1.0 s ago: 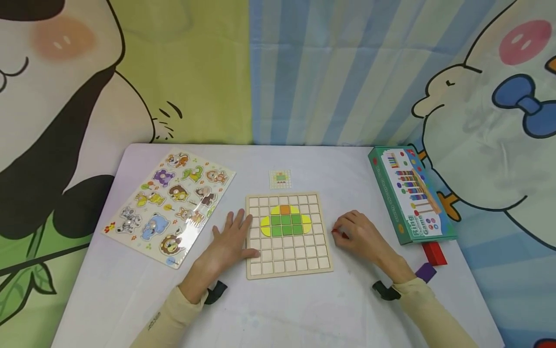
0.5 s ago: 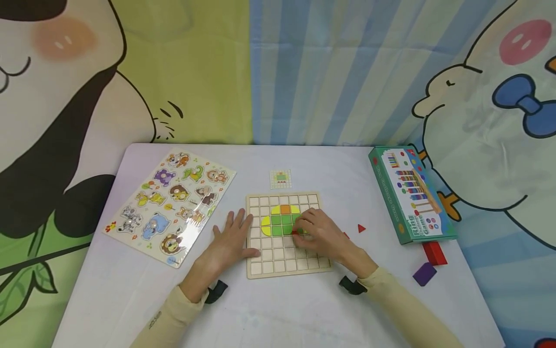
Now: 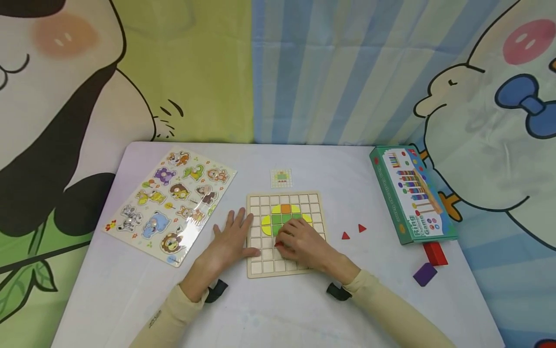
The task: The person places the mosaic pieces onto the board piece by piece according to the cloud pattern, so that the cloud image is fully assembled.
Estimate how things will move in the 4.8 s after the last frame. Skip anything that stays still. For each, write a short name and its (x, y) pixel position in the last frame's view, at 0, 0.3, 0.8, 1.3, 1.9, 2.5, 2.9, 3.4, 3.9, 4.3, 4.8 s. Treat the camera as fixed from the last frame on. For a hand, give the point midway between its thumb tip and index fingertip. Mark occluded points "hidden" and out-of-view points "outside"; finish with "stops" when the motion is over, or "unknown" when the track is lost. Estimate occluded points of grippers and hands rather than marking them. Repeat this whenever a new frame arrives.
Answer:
red triangle mosaic piece: (345, 236) (345, 236) (345, 236) (345, 236) (345, 235) (344, 236) (339, 231) (301, 232) (290, 241) stops
right hand: (275, 247) (274, 248) (275, 249) (294, 243) (341, 236) (344, 240) (337, 234) (299, 236) (286, 244) stops

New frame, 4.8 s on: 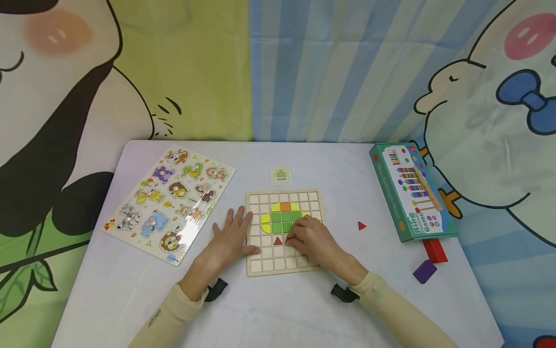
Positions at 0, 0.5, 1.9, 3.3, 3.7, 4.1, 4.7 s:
red triangle mosaic piece: (361, 225) (361, 225) (359, 225) (299, 239) stops
right hand: (285, 243) (289, 243) (357, 228) (296, 243) stops

